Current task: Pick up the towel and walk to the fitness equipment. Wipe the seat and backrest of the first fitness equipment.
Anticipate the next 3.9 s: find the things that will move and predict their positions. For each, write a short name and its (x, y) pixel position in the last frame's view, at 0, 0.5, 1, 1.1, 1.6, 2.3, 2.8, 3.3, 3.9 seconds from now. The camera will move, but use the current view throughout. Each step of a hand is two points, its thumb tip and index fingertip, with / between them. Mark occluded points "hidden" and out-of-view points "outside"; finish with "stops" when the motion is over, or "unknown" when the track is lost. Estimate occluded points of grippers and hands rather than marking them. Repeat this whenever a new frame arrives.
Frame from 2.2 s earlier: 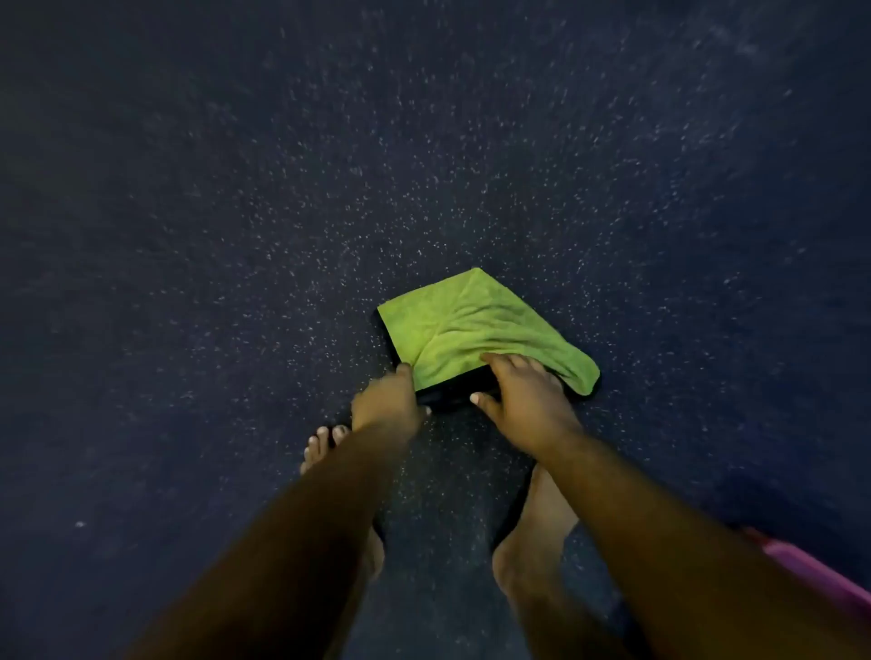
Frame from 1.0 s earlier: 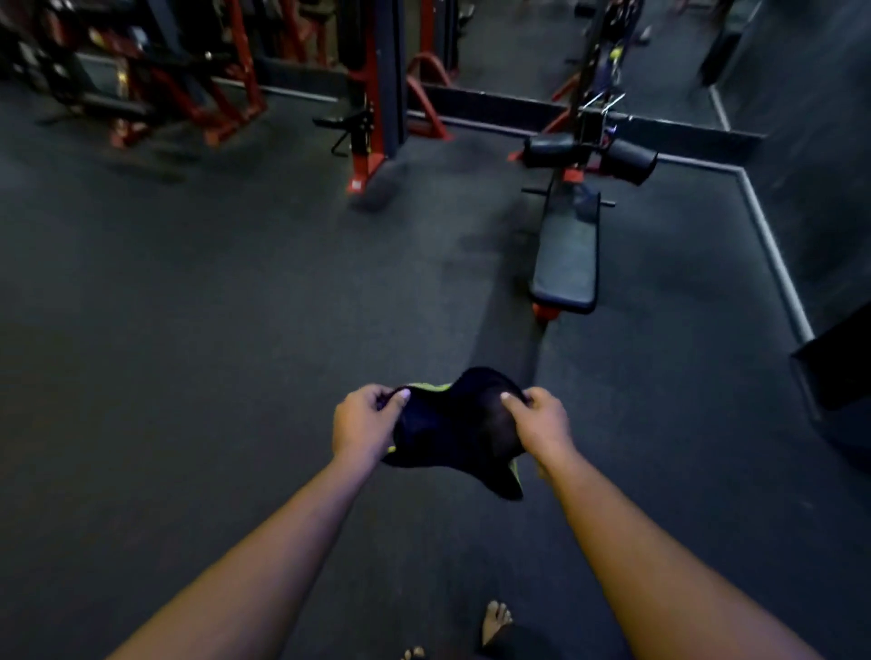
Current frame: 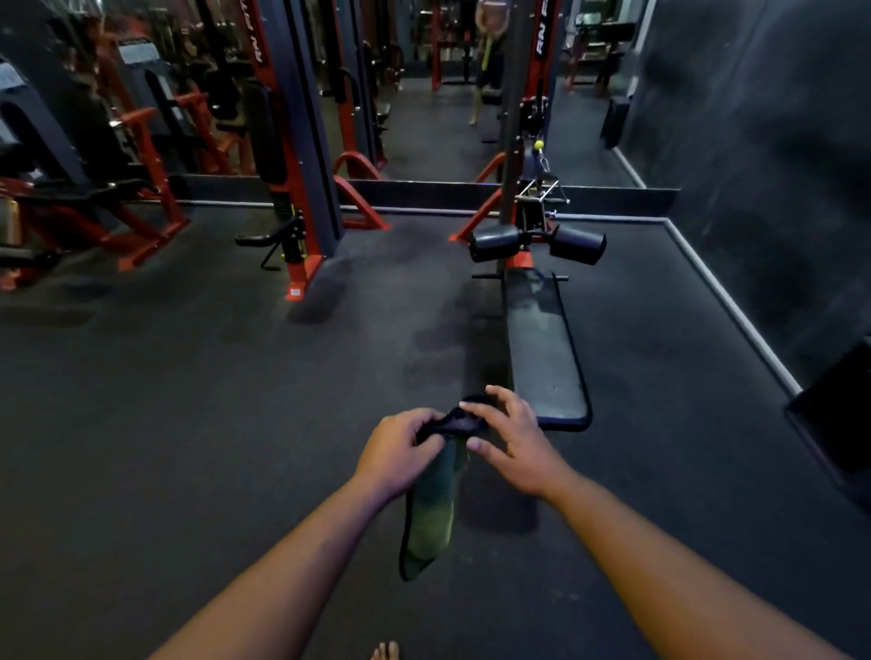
green and black towel: (437, 480) (438, 322) (482, 292) (490, 305) (528, 287) (562, 356) (564, 369) (566, 366) (576, 398)
left hand: (437, 439)/(449, 426) (414, 282)/(417, 266) (472, 267)/(474, 272) (478, 273)/(479, 279) (505, 284)/(509, 278) (543, 352)/(538, 350) (541, 353)/(542, 345) (538, 356)/(542, 346) (539, 364)/(543, 350)
right hand: (468, 438)/(465, 404) (484, 295)/(494, 281) (515, 278)/(512, 284) (524, 286)/(523, 290) (545, 290)/(555, 289) (579, 334)/(602, 339) (547, 360)/(564, 350) (544, 363)/(565, 349) (552, 394)/(579, 386)

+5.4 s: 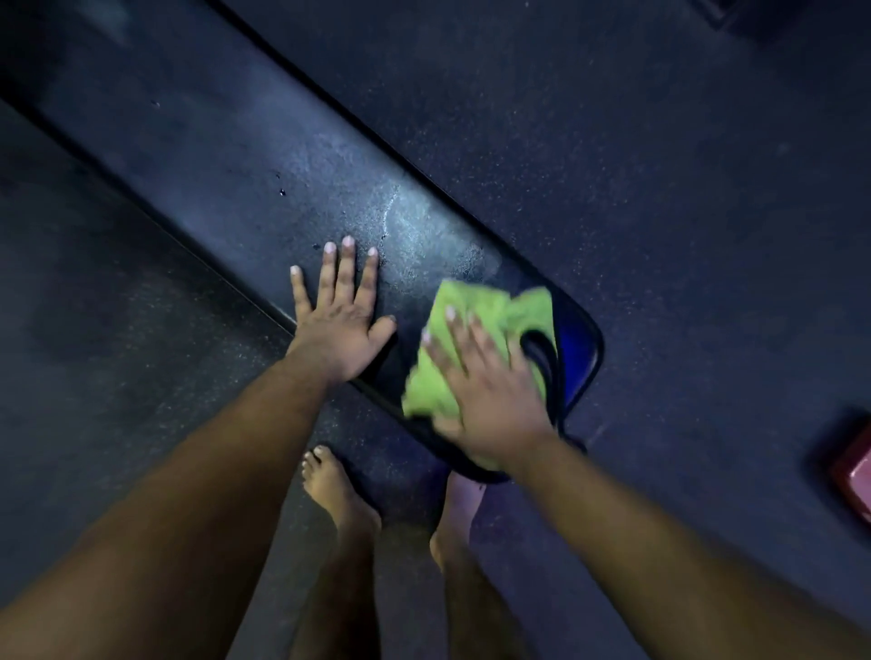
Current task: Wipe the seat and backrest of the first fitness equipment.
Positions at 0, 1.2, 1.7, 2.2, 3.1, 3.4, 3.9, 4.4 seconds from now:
green and black towel: (487, 362) (536, 345) (536, 352) (485, 326) (299, 217) (330, 198) (298, 144) (277, 102)
left hand: (391, 316)/(369, 249) (394, 319)/(371, 253) (395, 319)/(370, 252) (388, 316)/(364, 247) (212, 268)/(186, 209) (203, 242)/(176, 187) (158, 168)/(125, 120) (149, 142)/(112, 91)
right hand: (433, 417)/(434, 330) (494, 378)/(497, 300) (482, 371)/(514, 300) (439, 361)/(450, 282) (271, 270)/(253, 190) (288, 234)/(296, 157) (259, 184)/(263, 106) (240, 138)/(249, 62)

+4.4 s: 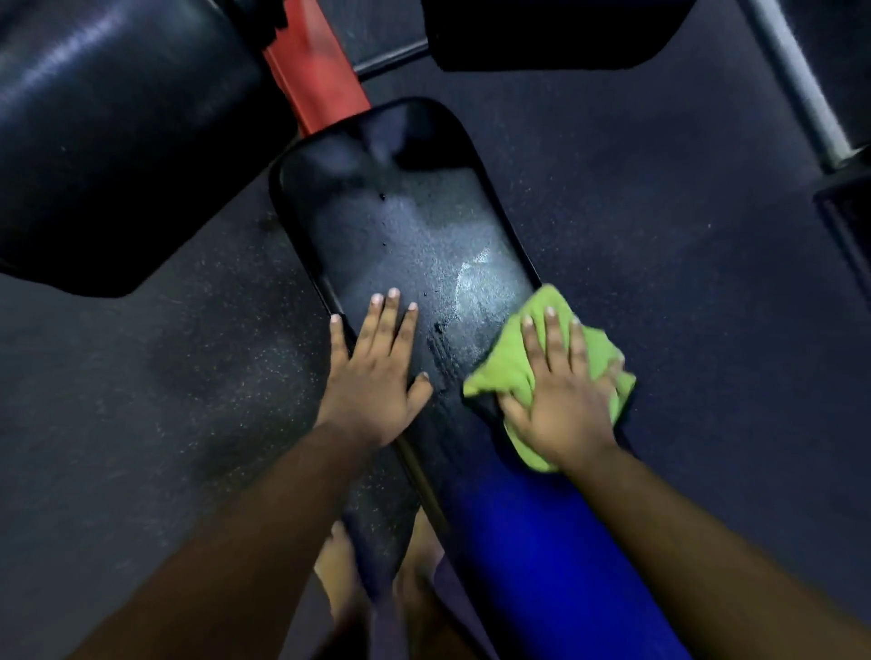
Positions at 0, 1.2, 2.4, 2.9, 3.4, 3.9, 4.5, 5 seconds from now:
green and black towel: (551, 377) (455, 190) (400, 151) (361, 230) (396, 311) (426, 167) (444, 242) (471, 249)
left hand: (424, 371)/(406, 305) (390, 303)/(360, 222) (363, 311)/(303, 247) (362, 317)/(254, 248) (368, 371)/(290, 252) (351, 280)/(302, 219) (364, 270)/(327, 202) (392, 307)/(372, 232)
right hand: (502, 392)/(534, 320) (401, 196)/(437, 125) (338, 177)/(356, 108) (329, 288)/(301, 228) (367, 365)/(337, 296) (389, 181)/(398, 116) (380, 268)/(408, 198) (410, 270)/(442, 200)

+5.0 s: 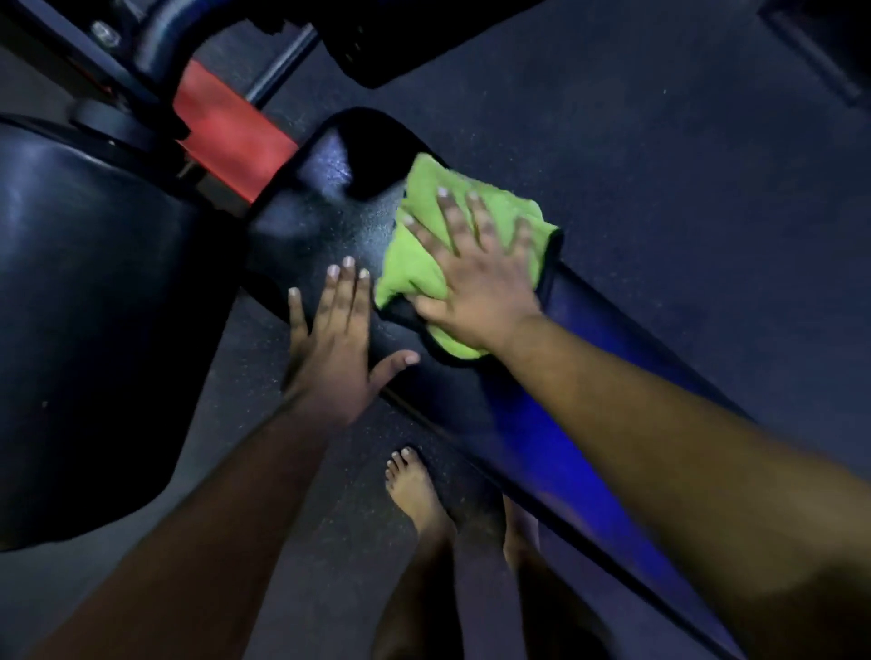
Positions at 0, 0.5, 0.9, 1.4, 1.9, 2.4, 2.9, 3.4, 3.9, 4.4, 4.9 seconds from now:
green and black towel: (464, 254) (488, 337) (520, 404) (579, 405) (677, 426) (846, 619) (723, 592) outside hidden hidden outside
left hand: (416, 349)/(358, 278) (419, 345)/(363, 263) (479, 400)/(437, 313) (548, 457)/(501, 363) (656, 499)/(607, 395) (711, 601)/(690, 486) (624, 569)/(601, 454) outside unknown
right hand: (413, 301)/(414, 218) (432, 379)/(437, 298) (448, 439)/(468, 357) (509, 434)/(534, 351) (614, 448)/(636, 378) (789, 607)/(853, 575) (650, 569)/(718, 541) outside unknown

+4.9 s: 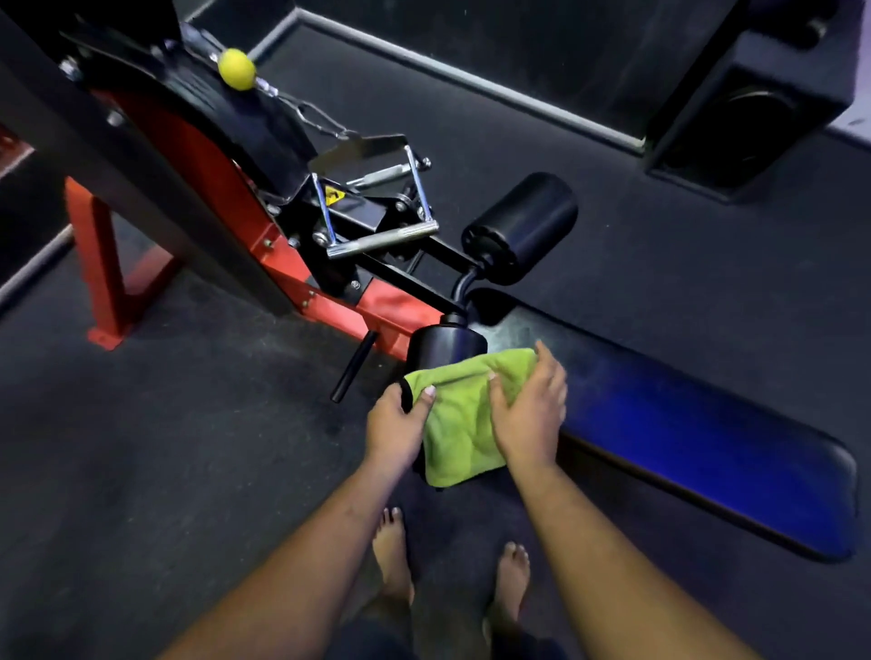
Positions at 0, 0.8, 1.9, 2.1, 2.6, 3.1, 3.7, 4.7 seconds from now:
green and black towel: (470, 412) (463, 410) (465, 381) (461, 405) (459, 370) (515, 438) (544, 229) (530, 211)
left hand: (428, 387)/(420, 398) (405, 389)/(388, 371) (452, 396)/(412, 358) (449, 394)/(408, 355) (438, 395)/(409, 359) (452, 389)/(418, 351) (521, 279)/(490, 227) (504, 256)/(468, 214)
right hand: (492, 376)/(538, 349) (433, 435)/(438, 377) (452, 351)/(489, 324) (439, 380)/(476, 345) (428, 339)/(469, 305) (495, 439)/(496, 386) (523, 239)/(558, 197) (496, 206)/(506, 192)

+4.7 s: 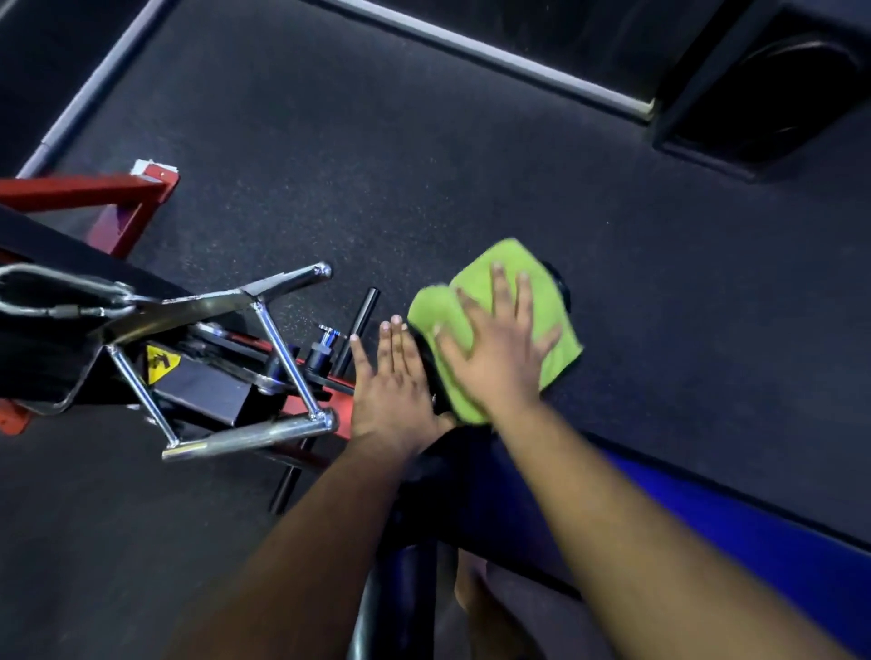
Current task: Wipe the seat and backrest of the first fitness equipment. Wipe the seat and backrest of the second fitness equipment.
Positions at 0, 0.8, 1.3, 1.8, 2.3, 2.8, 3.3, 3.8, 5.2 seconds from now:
green and black towel: (494, 328) (519, 316) (487, 336) (489, 333) (508, 308) (535, 311) (515, 413) outside hidden
left hand: (459, 393)/(402, 325) (462, 404)/(398, 323) (472, 410)/(399, 329) (464, 403)/(398, 331) (472, 412)/(395, 325) (473, 414)/(396, 324) (486, 543)/(435, 400) outside unknown
right hand: (439, 327)/(457, 291) (471, 304)/(508, 265) (435, 343)/(447, 307) (446, 341)/(455, 305) (471, 298)/(485, 271) (524, 291)/(569, 269) (493, 407)/(522, 356) outside unknown

